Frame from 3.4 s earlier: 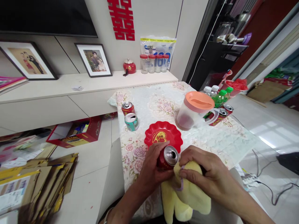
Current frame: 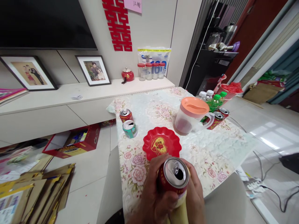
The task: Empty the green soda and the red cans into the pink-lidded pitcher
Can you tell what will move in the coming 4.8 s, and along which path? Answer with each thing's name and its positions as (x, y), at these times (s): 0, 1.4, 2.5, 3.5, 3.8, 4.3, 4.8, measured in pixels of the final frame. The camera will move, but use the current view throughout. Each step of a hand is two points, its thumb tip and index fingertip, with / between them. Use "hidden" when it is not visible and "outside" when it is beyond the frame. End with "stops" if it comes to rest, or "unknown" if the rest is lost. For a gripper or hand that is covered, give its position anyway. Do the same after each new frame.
red drink can: (172, 177) (171, 171) (169, 179) (170, 171) (165, 169) (164, 166) (165, 166)
yellow towel: (179, 210) (178, 204) (178, 210) (174, 206) (172, 206) (174, 204) (173, 200)
left hand: (175, 198)/(167, 158) (170, 179)/(168, 156) (175, 200)/(169, 159) (163, 172)/(167, 154) (167, 170)/(164, 150) (161, 165)/(157, 144) (163, 162)/(162, 157)
right hand: (183, 166)/(176, 162) (188, 177)/(185, 163) (188, 173)/(181, 163) (185, 166)/(180, 159) (181, 166)/(177, 158) (172, 145)/(165, 148) (180, 161)/(177, 152)

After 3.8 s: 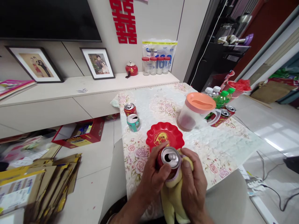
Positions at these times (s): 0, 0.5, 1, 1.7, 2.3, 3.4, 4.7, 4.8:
red drink can: (169, 162) (168, 159) (168, 159) (166, 159) (171, 164) (171, 171) (169, 169) (167, 165)
yellow towel: (175, 196) (177, 194) (176, 191) (171, 192) (177, 193) (181, 198) (178, 197) (175, 196)
left hand: (171, 162)/(168, 144) (164, 157)/(161, 138) (167, 155)/(165, 151) (160, 153)/(161, 150) (164, 155)/(166, 152) (169, 161)/(175, 154) (161, 159)/(165, 145) (158, 155)/(163, 143)
right hand: (185, 160)/(180, 152) (176, 139)/(169, 142) (183, 155)/(180, 146) (179, 151)/(171, 149) (183, 147)/(175, 146) (183, 151)/(176, 149) (175, 148)/(167, 152) (177, 149)/(169, 150)

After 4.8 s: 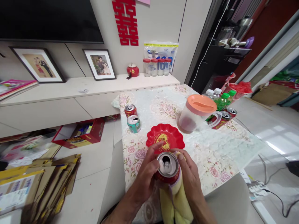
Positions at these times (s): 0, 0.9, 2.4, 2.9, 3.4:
red drink can: (167, 168) (169, 167) (159, 170) (156, 165) (153, 165)
left hand: (158, 158)/(163, 145) (178, 183)/(169, 154) (175, 186)/(154, 152) (161, 171)/(147, 151) (153, 161)/(143, 147)

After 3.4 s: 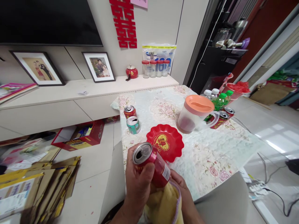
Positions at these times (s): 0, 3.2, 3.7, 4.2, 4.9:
red drink can: (152, 164) (231, 114) stops
red drink can: (130, 112) (130, 112) (130, 108) (158, 128) (165, 133)
left hand: (152, 160)/(142, 148) (129, 112)/(124, 103) (132, 110)/(131, 102) (163, 131)/(160, 118) (166, 141)/(166, 125)

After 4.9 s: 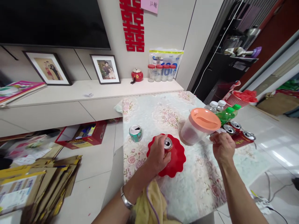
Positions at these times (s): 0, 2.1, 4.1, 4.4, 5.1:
pink-lidded pitcher: (199, 127) (188, 150) stops
left hand: (168, 154)/(168, 137) (174, 152)/(168, 139) (176, 152)/(168, 139) stops
right hand: (221, 131)/(217, 134) (204, 145)/(212, 142) (198, 141)/(210, 137) (197, 140)/(208, 136) (197, 141)/(210, 139)

